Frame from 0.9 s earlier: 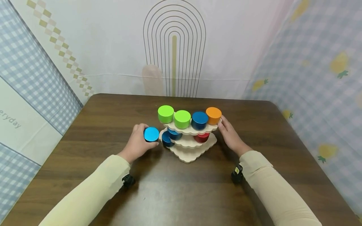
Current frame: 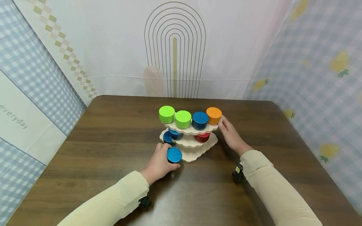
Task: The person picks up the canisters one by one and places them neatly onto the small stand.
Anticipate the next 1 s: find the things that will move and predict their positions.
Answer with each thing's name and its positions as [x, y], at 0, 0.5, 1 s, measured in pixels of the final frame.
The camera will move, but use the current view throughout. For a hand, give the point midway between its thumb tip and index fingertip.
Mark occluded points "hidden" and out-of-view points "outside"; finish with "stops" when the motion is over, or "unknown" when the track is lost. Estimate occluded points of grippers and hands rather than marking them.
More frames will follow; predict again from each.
blue round canister: [174, 156] [180, 155] [184, 154]
left hand: [177, 156] [182, 155] [186, 154]

